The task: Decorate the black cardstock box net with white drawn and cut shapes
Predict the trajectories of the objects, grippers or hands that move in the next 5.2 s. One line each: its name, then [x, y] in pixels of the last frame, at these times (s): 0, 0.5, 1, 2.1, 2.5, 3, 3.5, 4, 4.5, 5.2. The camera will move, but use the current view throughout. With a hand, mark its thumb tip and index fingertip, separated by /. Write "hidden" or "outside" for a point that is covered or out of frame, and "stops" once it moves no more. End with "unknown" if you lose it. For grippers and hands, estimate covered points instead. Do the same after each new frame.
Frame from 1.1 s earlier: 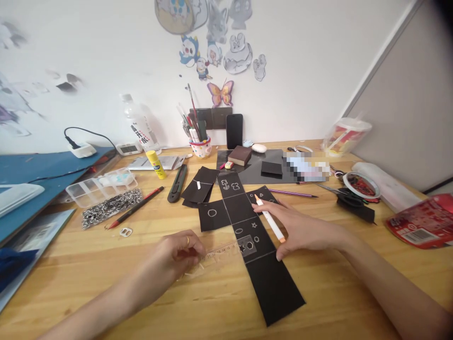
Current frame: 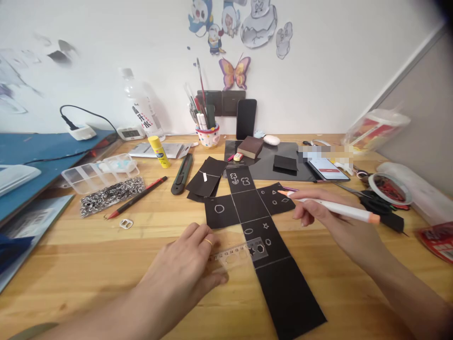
white marker with orange ends: [333, 207] [329, 208] [289, 235] [283, 231] [282, 231] [283, 232] [276, 234] stops
clear stencil ruler: [221, 259] [241, 264] [249, 258] [236, 256] [237, 253] [237, 253] [246, 258] [255, 255] [260, 251] [269, 246]
left hand: [224, 267]/[217, 254] [231, 270]/[235, 268] [243, 277]/[250, 258] [215, 268]/[213, 260] [222, 256]/[218, 251] [214, 268]/[211, 253] [225, 264]/[221, 260] [248, 262]/[242, 255] [222, 259]/[227, 238] [247, 254]/[244, 244]
right hand: [304, 200]/[292, 199] [298, 201]/[288, 200] [305, 281]/[270, 221] [293, 277]/[266, 215] [292, 278]/[265, 215] [293, 278]/[266, 215] [282, 282]/[259, 217] [280, 283]/[258, 217] [279, 282]/[257, 216] [277, 281]/[254, 218]

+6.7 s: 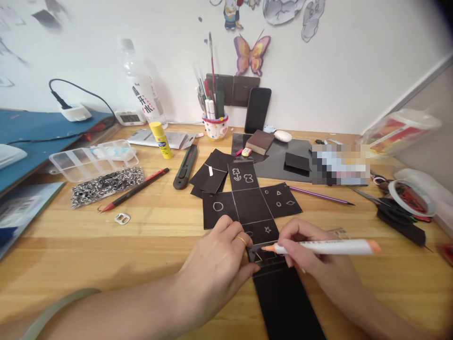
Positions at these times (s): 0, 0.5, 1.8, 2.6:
white marker with orange ends: [326, 247] [315, 265] [312, 266] [306, 256]
clear stencil ruler: [276, 257] [315, 241] stops
right hand: [278, 238]/[283, 252] [270, 249]/[282, 261] [268, 248]/[282, 260] [263, 249]/[277, 259]

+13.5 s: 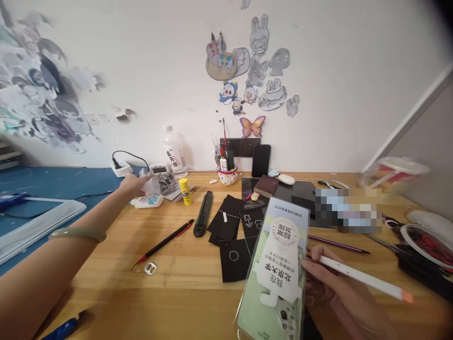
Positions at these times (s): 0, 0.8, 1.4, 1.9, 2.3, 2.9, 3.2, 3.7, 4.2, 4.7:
white marker with orange ends: [361, 277] [407, 290] [430, 305] [441, 320] [435, 310] outside outside outside outside outside
green and blue ruler set packet: [276, 269] [293, 264] [312, 262] [317, 255] [330, 249] [345, 233] [346, 233] [347, 234] [341, 239] [332, 246]
clear plastic protractor: hidden hidden hidden hidden [296, 252] [278, 211] [277, 210] [273, 206] [282, 210] [288, 217]
left hand: [150, 170]/[145, 170] [298, 256]/[292, 236] [293, 231]/[291, 244] [300, 234]/[299, 231] [322, 291]/[326, 290] [306, 231]/[301, 215] [305, 240]/[299, 213] [303, 238]/[297, 208] [317, 237]/[303, 209] [320, 230]/[311, 211]
right hand: [303, 258]/[316, 266] [327, 258]/[340, 263] [337, 261]/[353, 264] [348, 262]/[359, 269] [346, 263]/[356, 265] [381, 242]/[394, 245] [383, 247]/[398, 248] [387, 249]/[401, 250] [375, 250]/[385, 254] [358, 257]/[370, 259]

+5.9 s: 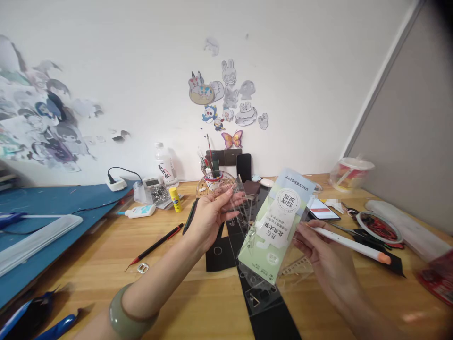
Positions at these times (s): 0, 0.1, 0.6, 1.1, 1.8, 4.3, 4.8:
white marker with orange ends: [349, 244] [348, 243] [349, 243] [349, 246] [347, 249] [306, 285] [325, 270]
clear stencil ruler: [286, 275] [286, 275] [286, 275] [286, 275] [286, 275] [280, 289] [288, 253]
green and blue ruler set packet: [277, 229] [277, 228] [274, 231] [273, 231] [269, 234] [106, 261] [106, 261]
clear plastic protractor: [217, 186] [217, 186] [220, 184] [233, 190] [246, 198] hidden hidden
clear plastic set square: [246, 215] [245, 214] [248, 209] [255, 226] [262, 242] hidden hidden
left hand: [234, 192]/[234, 188] [235, 192]/[235, 188] [236, 192]/[239, 183] [247, 197]/[247, 190] [255, 205]/[256, 205] unknown
right hand: [300, 223]/[308, 225] [300, 223]/[308, 226] [298, 223]/[306, 226] [297, 225]/[305, 228] [294, 227]/[302, 231] [293, 296]/[282, 261] [301, 268]/[305, 243]

